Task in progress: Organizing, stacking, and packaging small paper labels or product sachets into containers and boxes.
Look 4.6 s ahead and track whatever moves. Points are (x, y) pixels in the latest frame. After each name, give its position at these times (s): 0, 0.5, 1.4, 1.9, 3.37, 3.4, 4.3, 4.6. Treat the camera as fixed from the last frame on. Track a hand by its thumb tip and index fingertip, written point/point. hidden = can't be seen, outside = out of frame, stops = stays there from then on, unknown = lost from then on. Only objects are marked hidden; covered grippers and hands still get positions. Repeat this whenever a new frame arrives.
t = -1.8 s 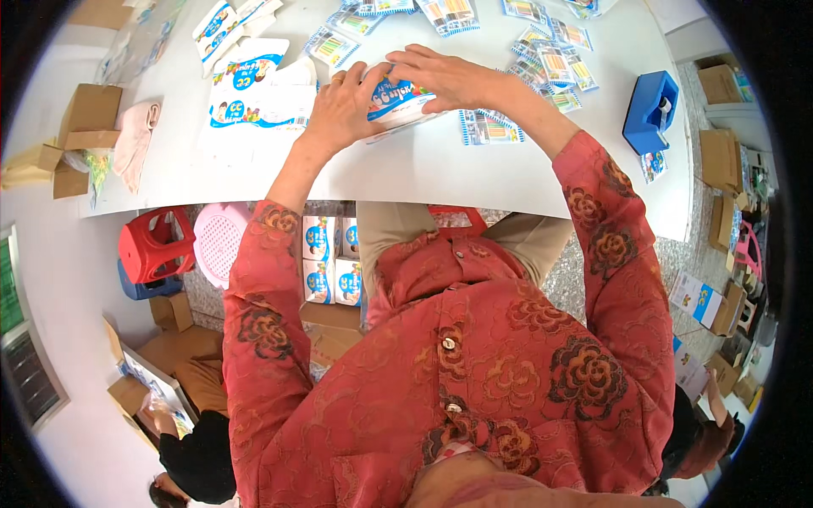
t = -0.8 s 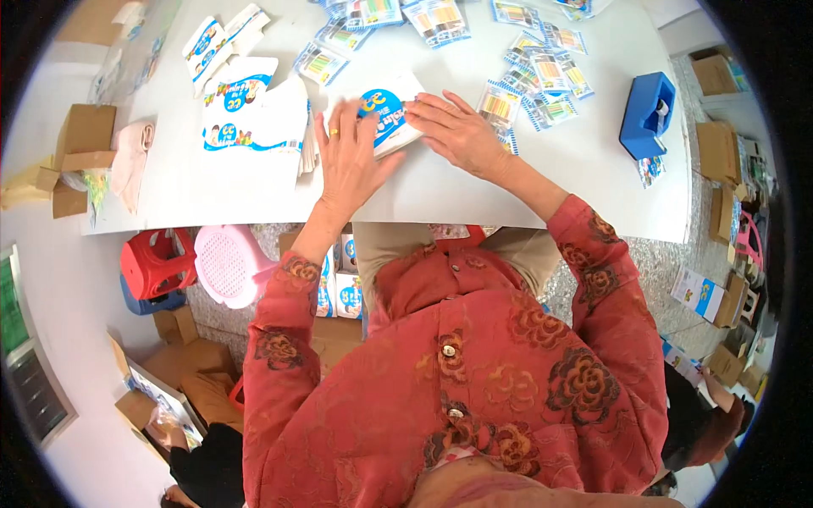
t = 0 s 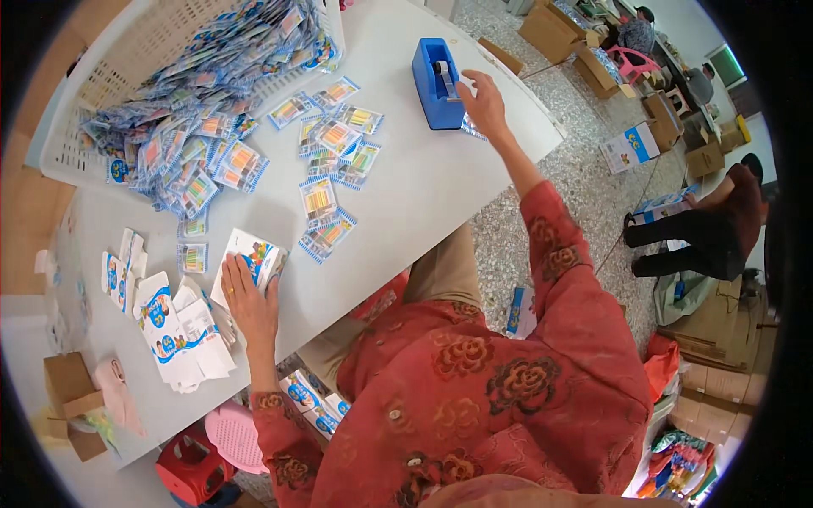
white and blue printed product box: (250, 268) (251, 267) (252, 268) (248, 259) (249, 260) (249, 261) (235, 322) (285, 418)
strip of clear tape: hidden (449, 76) (458, 111) (404, 179) (277, 272) (278, 273) hidden hidden
left hand: (269, 279)/(236, 256) (271, 279)/(237, 255) (268, 281)/(243, 260) (275, 277)/(254, 259) (275, 282)/(261, 267) (276, 281)/(261, 268) (256, 332)/(201, 315) (286, 423)/(260, 412)
right hand: (454, 86)/(460, 76) (448, 82)/(447, 89) (454, 122)/(452, 131) (393, 172)/(386, 177) (282, 270)/(282, 274) (282, 270)/(281, 273) (297, 258)/(295, 260) (301, 260)/(297, 260)

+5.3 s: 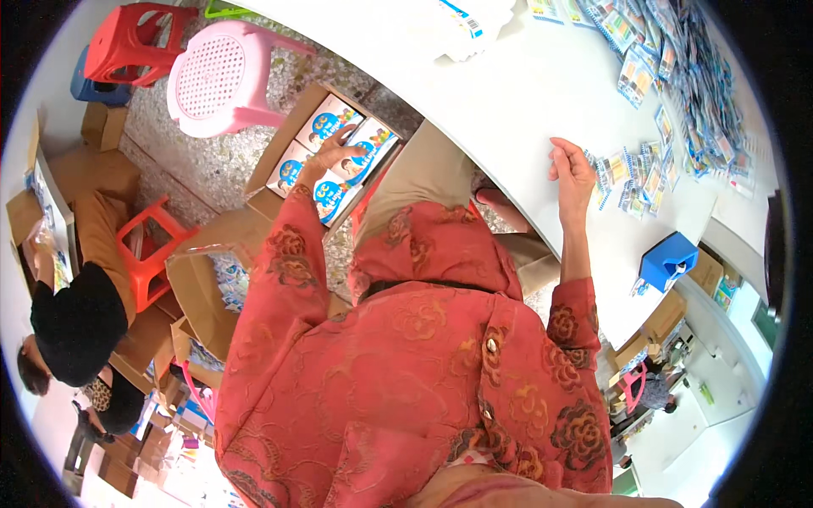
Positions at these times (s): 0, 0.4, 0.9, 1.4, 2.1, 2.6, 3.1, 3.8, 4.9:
left hand: (365, 154)/(353, 127) (370, 158)/(350, 129) (358, 154)/(347, 120) (368, 157)/(353, 125) (362, 153)/(341, 113) (366, 158)/(346, 123) (367, 156)/(345, 125) (370, 159)/(355, 121) (371, 166)/(362, 145)

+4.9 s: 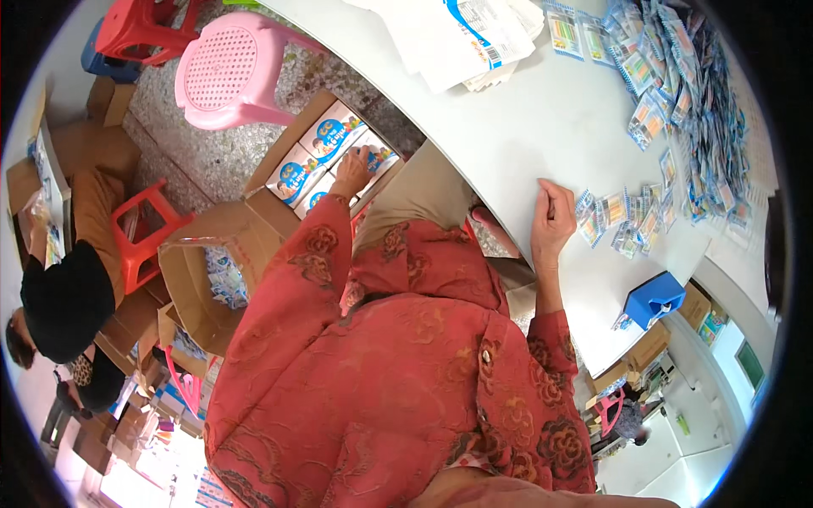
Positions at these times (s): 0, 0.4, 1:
left hand: (371, 175)/(365, 153) (358, 149)/(354, 140) (414, 1)/outside

